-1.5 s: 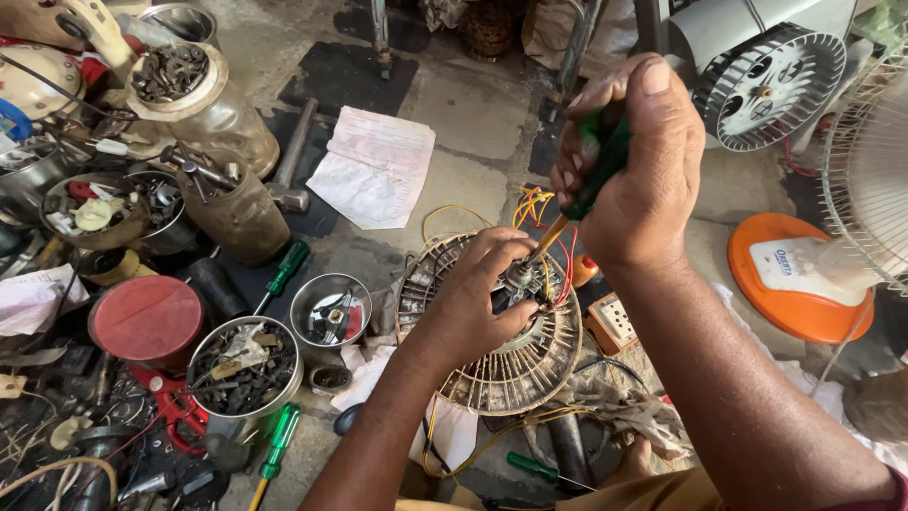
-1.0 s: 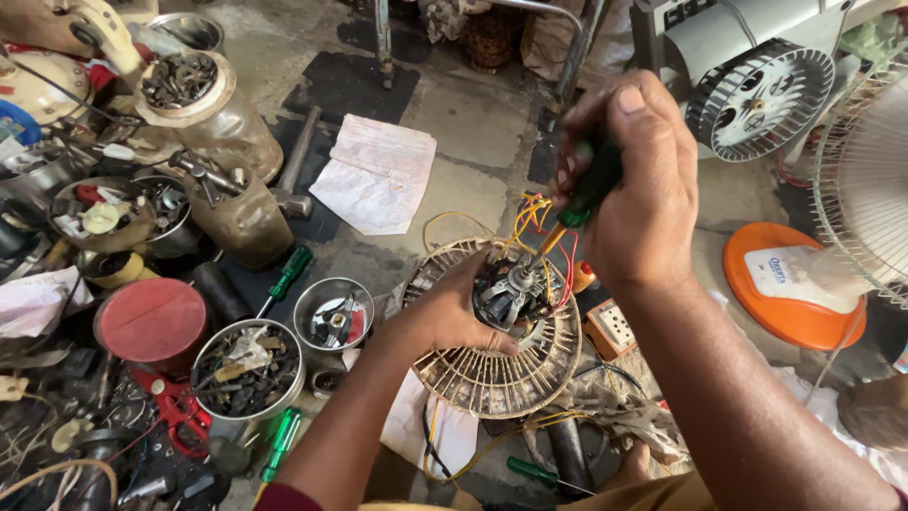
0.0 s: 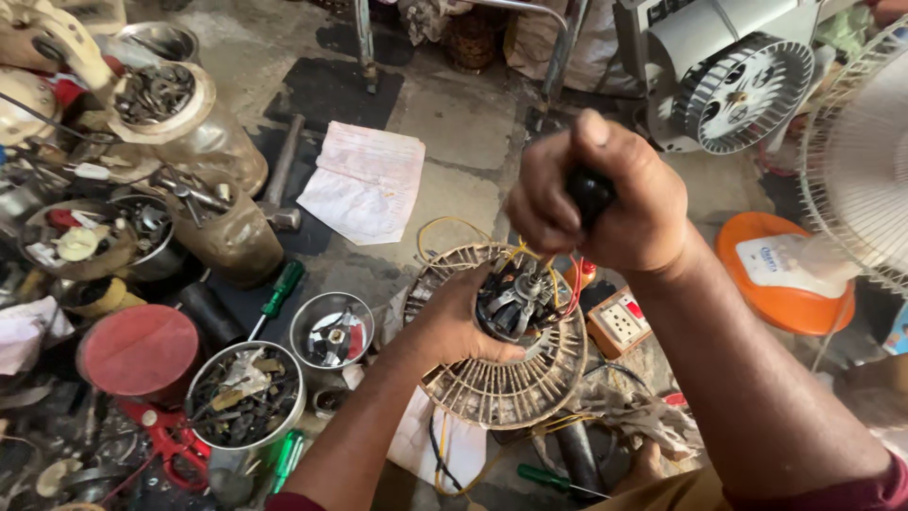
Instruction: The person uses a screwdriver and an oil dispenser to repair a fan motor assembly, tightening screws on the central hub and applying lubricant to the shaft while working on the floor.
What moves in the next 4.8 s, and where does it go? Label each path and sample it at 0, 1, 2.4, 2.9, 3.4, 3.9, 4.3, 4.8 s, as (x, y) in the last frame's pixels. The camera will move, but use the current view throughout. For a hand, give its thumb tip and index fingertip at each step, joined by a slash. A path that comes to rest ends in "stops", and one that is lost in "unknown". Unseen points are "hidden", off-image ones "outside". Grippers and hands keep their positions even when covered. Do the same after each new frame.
green-handled screwdriver with yellow shaft: (579, 206) (605, 216) (601, 208) (597, 223) (586, 216) (592, 212) (562, 215) (576, 214)
left hand: (519, 360)/(517, 283) (531, 364)/(504, 271) stops
right hand: (601, 114)/(582, 228) (699, 85)/(647, 157) (636, 110)/(596, 209) (680, 105)/(620, 169) (664, 96)/(606, 160) (667, 94)/(620, 151) (622, 90)/(578, 193) (617, 98)/(564, 185)

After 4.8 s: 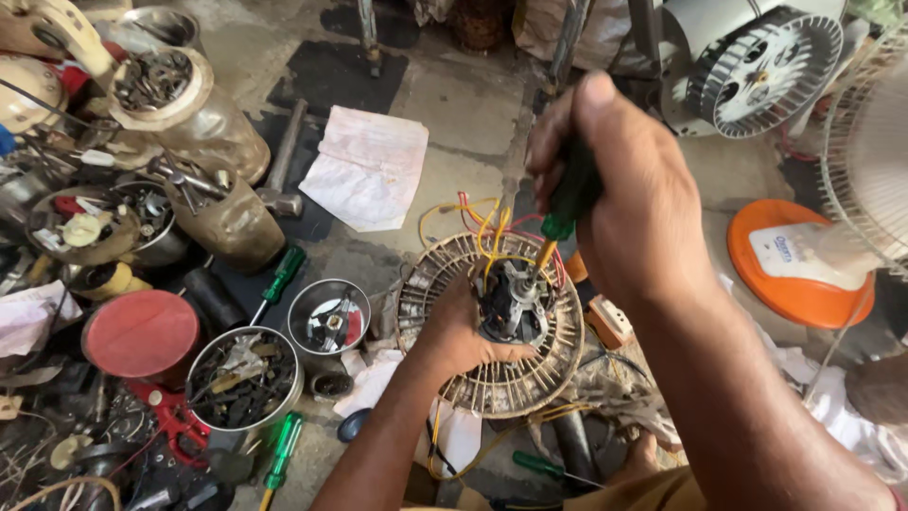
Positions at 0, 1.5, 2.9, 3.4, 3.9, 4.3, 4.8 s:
green-handled screwdriver with yellow shaft: (560, 216) (611, 199) (554, 231) (617, 232) (606, 228) (609, 221) (604, 198)
right hand: (603, 92)/(550, 185) (693, 60)/(613, 192) (589, 152)/(561, 201) (732, 109)/(668, 172) (710, 109)/(653, 169) (668, 134)/(620, 213) (658, 84)/(620, 191)

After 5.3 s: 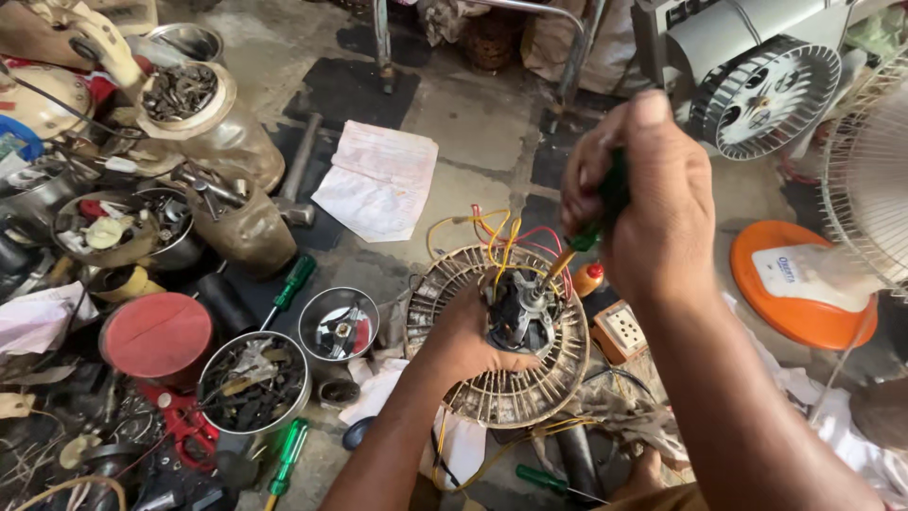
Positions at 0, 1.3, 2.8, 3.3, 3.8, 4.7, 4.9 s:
green-handled screwdriver with yellow shaft: (589, 230) (603, 225) (602, 232) (598, 216) (531, 318) (609, 228) (605, 228)
right hand: (678, 101)/(598, 189) (677, 86)/(604, 180) (694, 111)/(631, 173) (639, 113)/(593, 193) (534, 244)/(508, 304) (699, 131)/(645, 174) (692, 127)/(641, 178)

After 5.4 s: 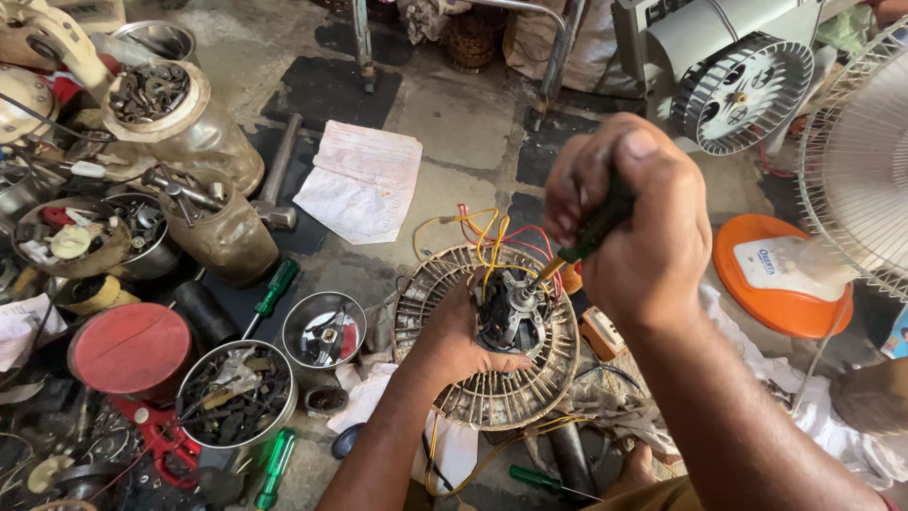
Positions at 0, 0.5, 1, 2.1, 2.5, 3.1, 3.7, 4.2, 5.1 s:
right hand: (649, 140)/(605, 195) (698, 117)/(620, 174) (670, 108)/(610, 178) (686, 99)/(627, 180) (663, 118)/(612, 214) (646, 96)/(603, 198) (687, 100)/(604, 196) (679, 94)/(603, 196) (659, 125)/(604, 146)

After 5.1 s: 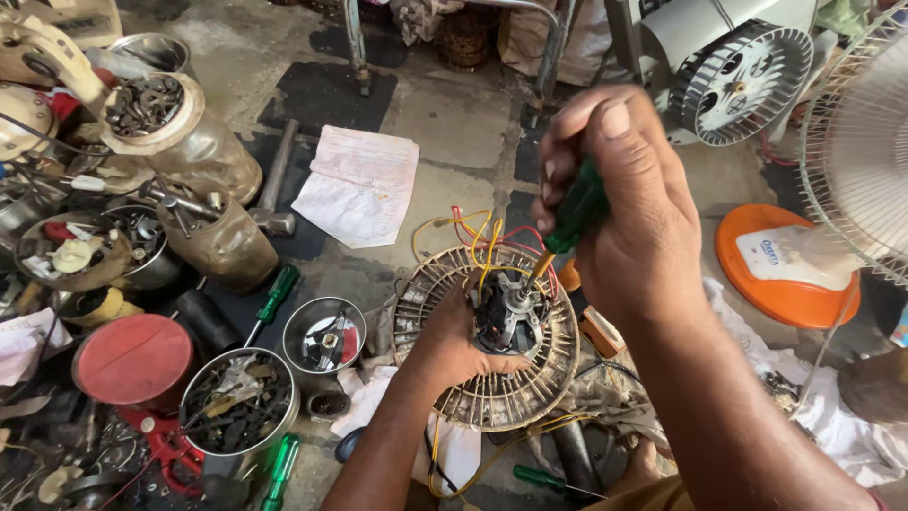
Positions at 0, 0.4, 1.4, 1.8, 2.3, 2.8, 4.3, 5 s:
green-handled screwdriver with yellow shaft: (567, 224) (575, 224) (653, 264) (601, 401) hidden hidden hidden hidden
fan motor assembly with round grille and wires: (487, 335) (485, 338) (490, 336) (485, 334) (508, 343) (494, 344) (484, 349) (482, 349)
orange oil bottle with red nozzle: (569, 275) (569, 275) (569, 275) (569, 275) (592, 277) (622, 200) (581, 279) (576, 278)
left hand: (526, 371)/(505, 279) (526, 373)/(511, 284) (514, 305)/(515, 288) (389, 303)/(392, 304) (575, 389)/(512, 272) (550, 419)/(515, 312) (539, 401)/(490, 300) (538, 401)/(488, 298)
right hand: (633, 126)/(582, 147) (665, 138)/(607, 149) (784, 125)/(711, 153) (633, 306)/(629, 310) (574, 280)/(606, 270) (597, 214)/(622, 191) (611, 290)/(575, 253) (619, 287)/(570, 249)

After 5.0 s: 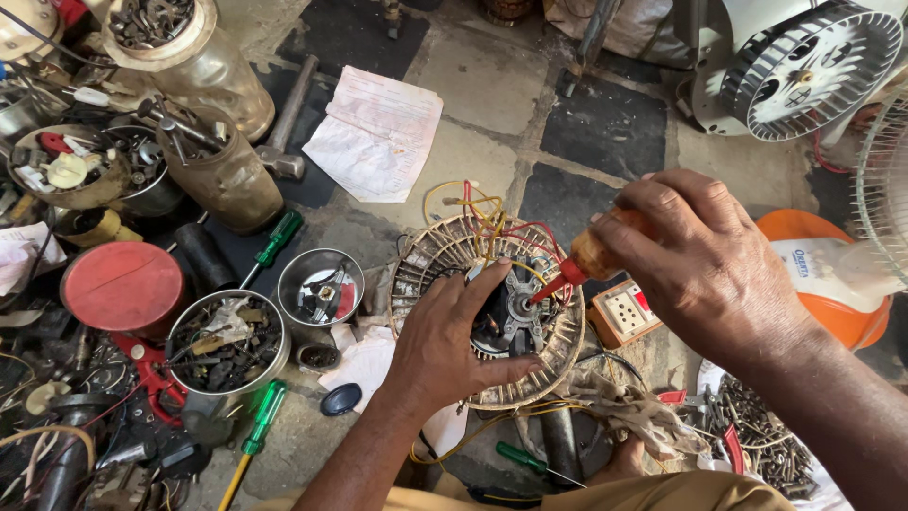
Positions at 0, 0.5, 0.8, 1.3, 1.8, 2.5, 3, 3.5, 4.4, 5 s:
orange oil bottle with red nozzle: (602, 250) (600, 250) (599, 247) (597, 248) (601, 249) (588, 234) (576, 242) (575, 250) hidden hidden
left hand: (538, 371)/(503, 260) (539, 370)/(501, 259) (537, 370)/(502, 259) (536, 368)/(502, 257) (537, 366)/(503, 257) (546, 356)/(501, 247) (545, 357)/(494, 244) (383, 254)/(431, 242) (371, 249)/(427, 236) (370, 247)/(425, 240)
right hand: (645, 266)/(600, 218) (639, 265)/(600, 220) (632, 259)/(602, 217) (627, 262)/(596, 222) (625, 257)/(605, 225) (564, 247)/(592, 228) (563, 261)/(596, 239) (594, 247)/(607, 231) (557, 262)/(558, 250) (546, 262)/(541, 254)

